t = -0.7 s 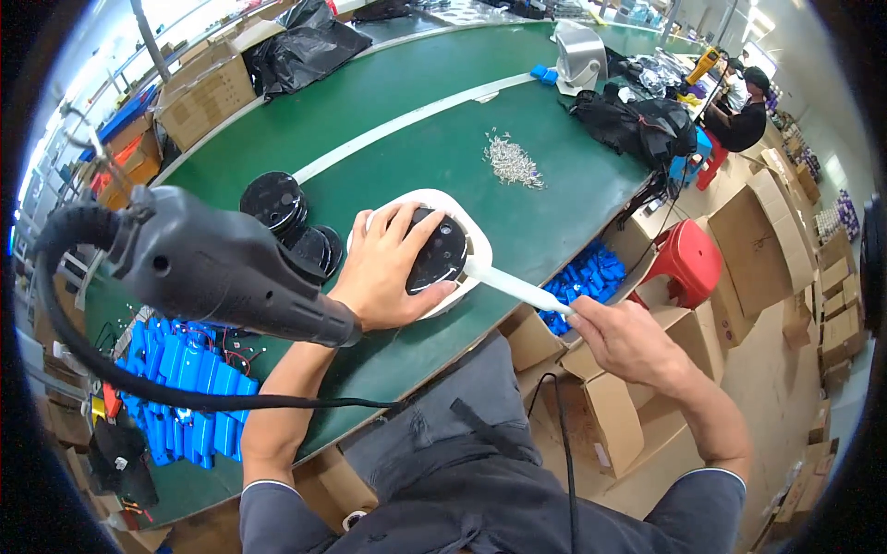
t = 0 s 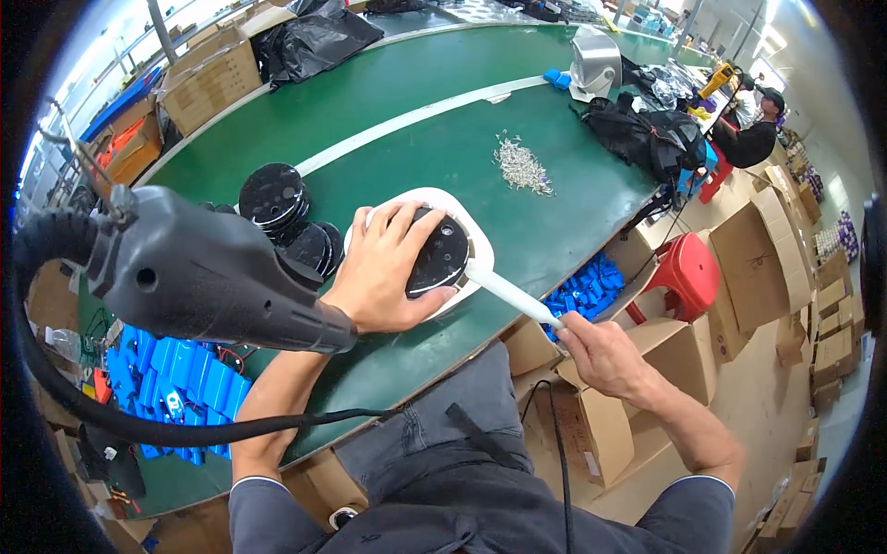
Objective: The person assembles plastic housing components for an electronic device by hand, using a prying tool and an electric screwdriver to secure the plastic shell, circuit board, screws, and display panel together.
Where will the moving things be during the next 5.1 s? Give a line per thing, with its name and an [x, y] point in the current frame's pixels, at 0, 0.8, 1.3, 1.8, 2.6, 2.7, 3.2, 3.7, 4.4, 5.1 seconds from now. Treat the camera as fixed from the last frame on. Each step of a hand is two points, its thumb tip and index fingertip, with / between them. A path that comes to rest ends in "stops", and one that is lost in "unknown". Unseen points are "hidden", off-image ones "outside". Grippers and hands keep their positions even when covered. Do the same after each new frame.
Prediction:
white plastic housing with black round panel: [428, 253] [427, 262] [433, 275] [432, 279] [434, 279] [435, 281] [432, 280] [425, 277] [427, 278] [417, 267]
long white plastic prying tool: [513, 295] [519, 313] [534, 314] [539, 307] [532, 310] [532, 313] [528, 319] [512, 312] [516, 323] [495, 306]
left hand: [441, 289]/[440, 211] [426, 306]/[438, 228] [444, 314]/[449, 239] [458, 321]/[446, 238] [450, 317]/[461, 245] [451, 316]/[462, 246] [447, 317]/[463, 248] [442, 311]/[452, 235] [443, 311]/[444, 235] [439, 306]/[440, 233]
right hand: [561, 336]/[569, 334] [579, 340]/[595, 343] [591, 346]/[605, 349] [601, 337]/[616, 342] [599, 334]/[616, 341] [599, 338]/[617, 345] [588, 352]/[601, 354] [566, 348]/[576, 345] [573, 350]/[587, 349] [534, 348]/[546, 349]

